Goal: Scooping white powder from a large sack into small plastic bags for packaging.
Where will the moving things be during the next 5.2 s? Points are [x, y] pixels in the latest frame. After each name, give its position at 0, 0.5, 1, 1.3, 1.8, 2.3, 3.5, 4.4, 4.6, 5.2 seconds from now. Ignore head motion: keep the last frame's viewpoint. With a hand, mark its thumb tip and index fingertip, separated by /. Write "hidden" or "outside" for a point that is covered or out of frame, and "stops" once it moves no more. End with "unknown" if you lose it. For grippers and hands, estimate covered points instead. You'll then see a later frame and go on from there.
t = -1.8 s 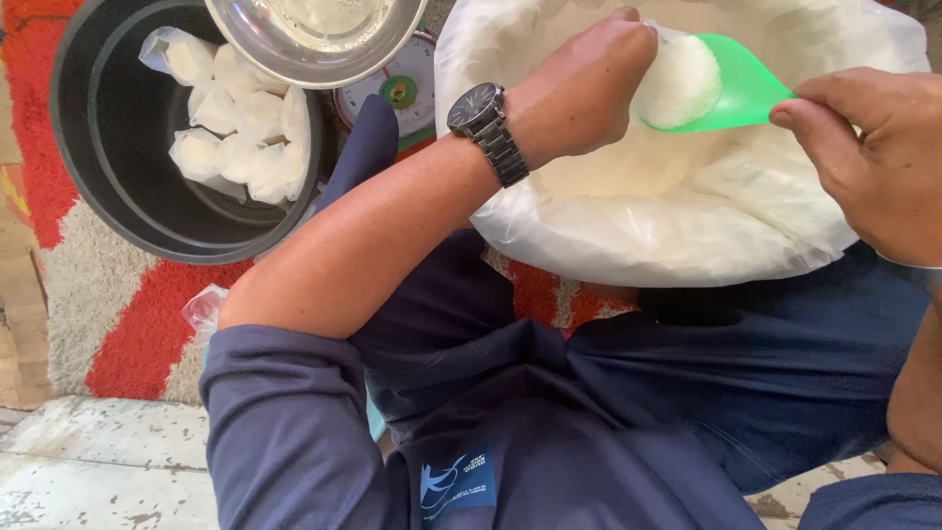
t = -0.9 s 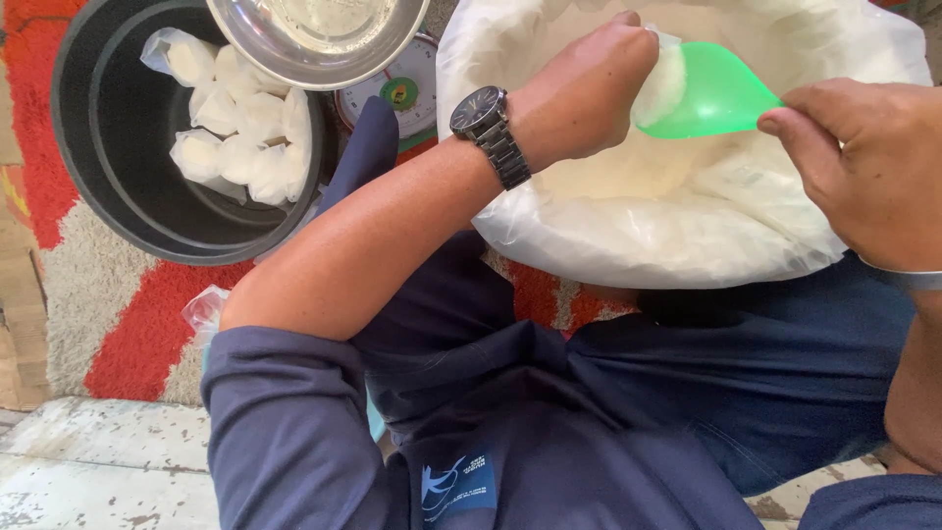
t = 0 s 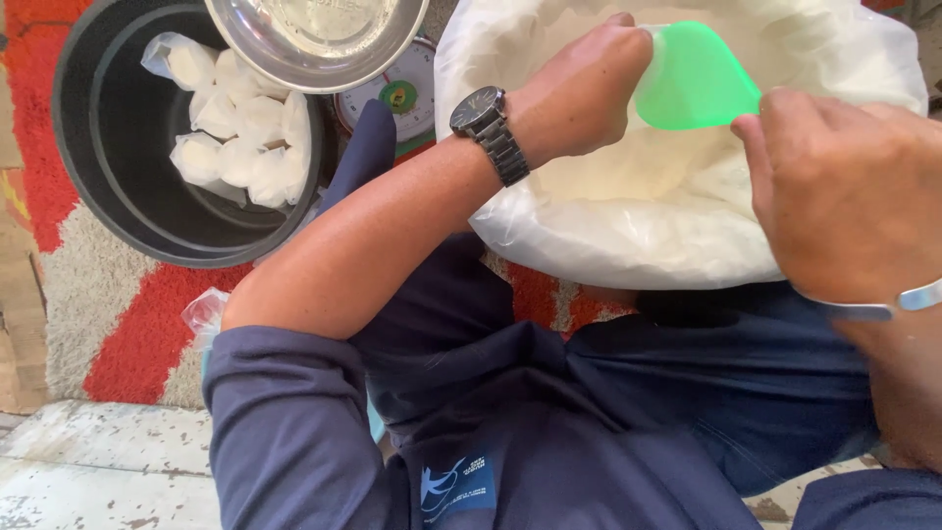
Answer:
green plastic scoop: [701, 79] [776, 55] [653, 130] [613, 165] [687, 155] [731, 96] [722, 81] [714, 83] [713, 78] [705, 87]
left hand: [605, 92]/[631, 72] [595, 61]/[620, 35] [601, 67]/[624, 38] [590, 66]/[608, 47] [585, 65]/[602, 47] [609, 76]/[637, 51] [614, 87]/[639, 65] stops
right hand: [757, 114]/[785, 131] [827, 86]/[847, 64] [684, 130]/[696, 137] [647, 164]/[645, 168] [752, 160]/[739, 151] [817, 108]/[805, 92] [786, 90]/[784, 95] [778, 93]/[785, 87] [778, 92]/[781, 88] [769, 96]/[778, 92]

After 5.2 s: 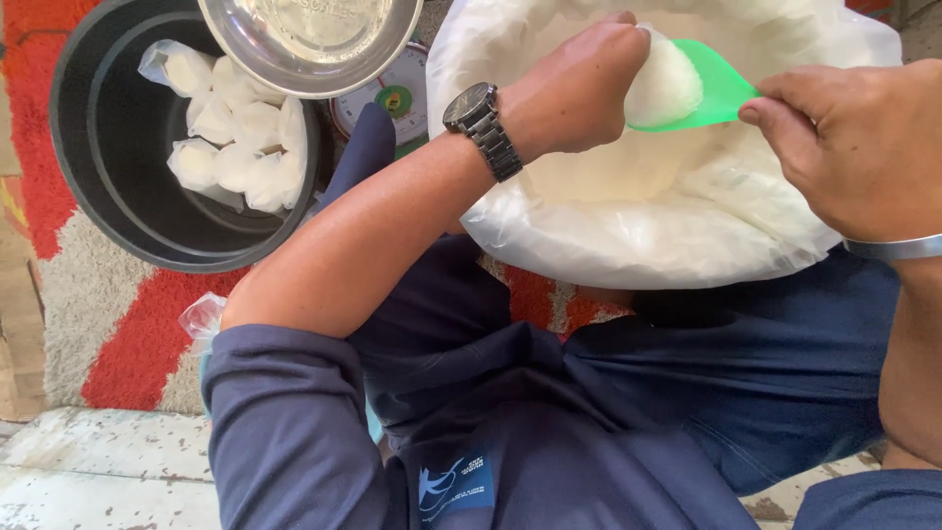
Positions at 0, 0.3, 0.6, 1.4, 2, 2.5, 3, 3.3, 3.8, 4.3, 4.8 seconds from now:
green plastic scoop: [698, 87] [698, 85] [696, 86] [688, 85] [685, 91] [680, 61] [708, 85] [692, 73] [618, 165] [640, 165] [749, 86]
small clear plastic bag: [639, 71] [639, 70] [642, 70] [644, 70] [640, 75] [621, 84] [625, 74] [629, 75] [634, 73] [628, 70] [638, 65]
left hand: [603, 91]/[629, 68] [601, 94]/[626, 69] [601, 92]/[627, 70] [603, 95]/[629, 70] [602, 94]/[625, 73] [583, 94]/[606, 52] [579, 80]/[602, 50] [585, 93]/[609, 49] [581, 67]/[609, 40] [582, 92]/[616, 35] [595, 95]/[618, 54]
right hand: [761, 96]/[770, 92] [759, 99]/[767, 94] [756, 101]/[763, 98] [751, 106]/[774, 126] [749, 115]/[781, 130] [742, 105]/[759, 76] [773, 102]/[778, 102] [750, 84]/[746, 78] [664, 159]/[658, 159] [701, 156]/[690, 150] [851, 99]/[825, 84]

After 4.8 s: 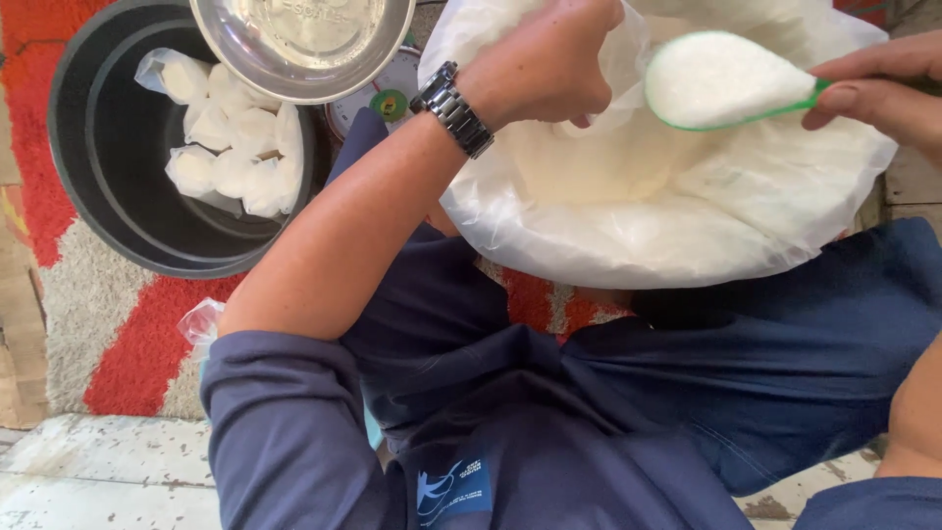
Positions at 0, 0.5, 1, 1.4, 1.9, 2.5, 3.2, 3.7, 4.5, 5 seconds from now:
green plastic scoop: [736, 82] [699, 90] [688, 83] [687, 82] [683, 83] [681, 78] [675, 83] [677, 73] [671, 63] [672, 51]
left hand: [583, 95]/[605, 54] [588, 126]/[628, 58] [591, 125]/[616, 68] [594, 115]/[613, 66] [593, 116]/[612, 66] [595, 116]/[612, 69] [592, 114]/[615, 65] [591, 117]/[617, 54] [591, 117]/[604, 65] [586, 111]/[606, 51]
right hand: [836, 93]/[810, 79] [775, 98]/[763, 84] [763, 84]/[751, 75] [761, 86]/[755, 72] [753, 88]/[754, 83] [746, 90]/[757, 86] [741, 97]/[761, 106] [742, 98]/[764, 114] [739, 106]/[754, 109] [739, 89]/[753, 82]

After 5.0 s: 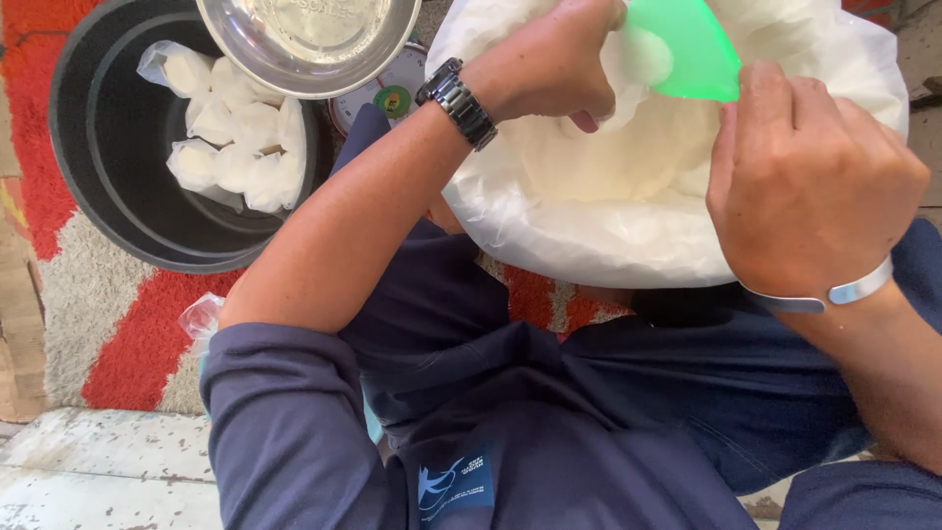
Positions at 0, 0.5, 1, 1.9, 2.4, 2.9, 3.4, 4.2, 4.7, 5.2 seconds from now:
green plastic scoop: [683, 50] [714, 31] [675, 41] [665, 126] [611, 167] [743, 119] [717, 86] [708, 79] stops
small clear plastic bag: [624, 77] [622, 75] [626, 86] [634, 75] [638, 75] [640, 72] [634, 71] [643, 76] stops
left hand: [594, 110]/[615, 50] [590, 92]/[604, 35] [588, 77]/[606, 56] [577, 68]/[593, 52] [579, 73]/[599, 52] [579, 84]/[601, 56] [591, 104]/[618, 57] [601, 108]/[625, 72] stops
right hand: [751, 90]/[766, 83] [779, 89]/[794, 28] [644, 70]/[696, 78] [697, 121]/[708, 126] [659, 160]/[657, 162] [832, 118]/[818, 113] [804, 86]/[793, 77] [780, 80]/[779, 94] [784, 87]/[780, 96] [779, 87]/[776, 87]

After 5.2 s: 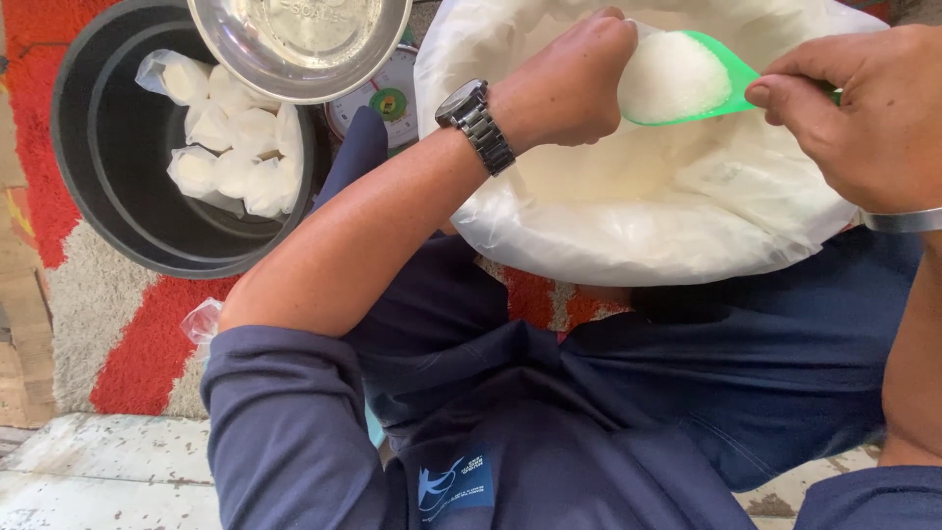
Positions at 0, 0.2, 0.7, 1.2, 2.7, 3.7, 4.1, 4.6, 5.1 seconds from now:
green plastic scoop: [695, 78] [695, 75] [693, 75] [694, 72] [684, 75] [741, 50] [675, 74] [642, 135] [598, 168]
left hand: [590, 104]/[613, 70] [589, 103]/[612, 69] [590, 103]/[612, 70] [591, 103]/[616, 68] [588, 110]/[612, 72] [565, 94]/[592, 27] [565, 104]/[578, 59] [566, 104]/[583, 53] [565, 104]/[590, 49]
right hand: [766, 81]/[763, 81] [767, 79]/[764, 79] [766, 77]/[770, 74] [767, 76]/[772, 70] [751, 82]/[765, 83] [797, 88]/[808, 66] [711, 86]/[729, 86] [668, 134]/[680, 141] [646, 165]/[639, 162]

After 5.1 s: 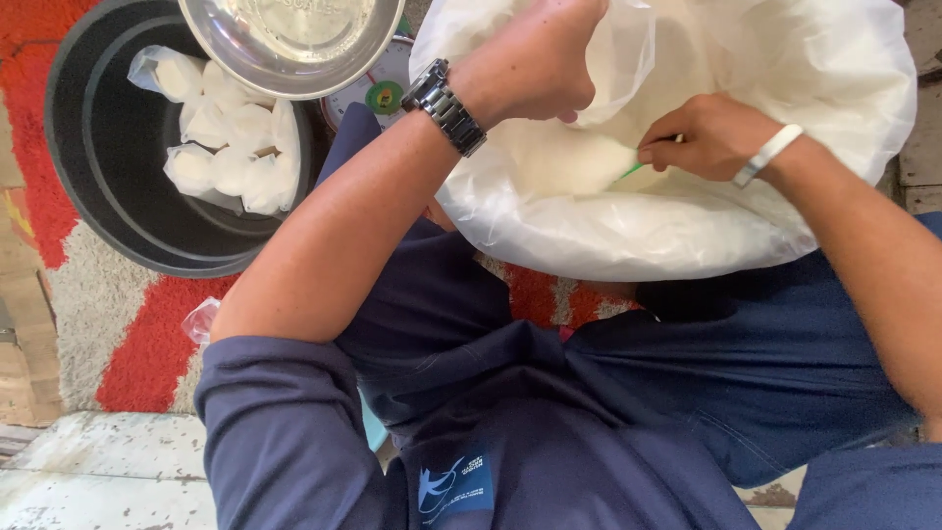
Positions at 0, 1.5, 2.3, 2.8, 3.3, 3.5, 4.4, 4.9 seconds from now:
green plastic scoop: [601, 162] [710, 60] [710, 55] [712, 56] [712, 56] [709, 55] stops
left hand: [566, 96]/[591, 39] [586, 103]/[610, 51] [585, 104]/[606, 54] [585, 105]/[605, 52] [585, 104]/[617, 45] [584, 103]/[610, 53] stops
right hand: [650, 158]/[643, 156] [784, 67]/[781, 64] [785, 62]/[784, 58] [788, 62]/[788, 55] [786, 64]/[786, 59] [781, 66]/[781, 61] [777, 67]/[776, 65] [769, 72]/[778, 65]

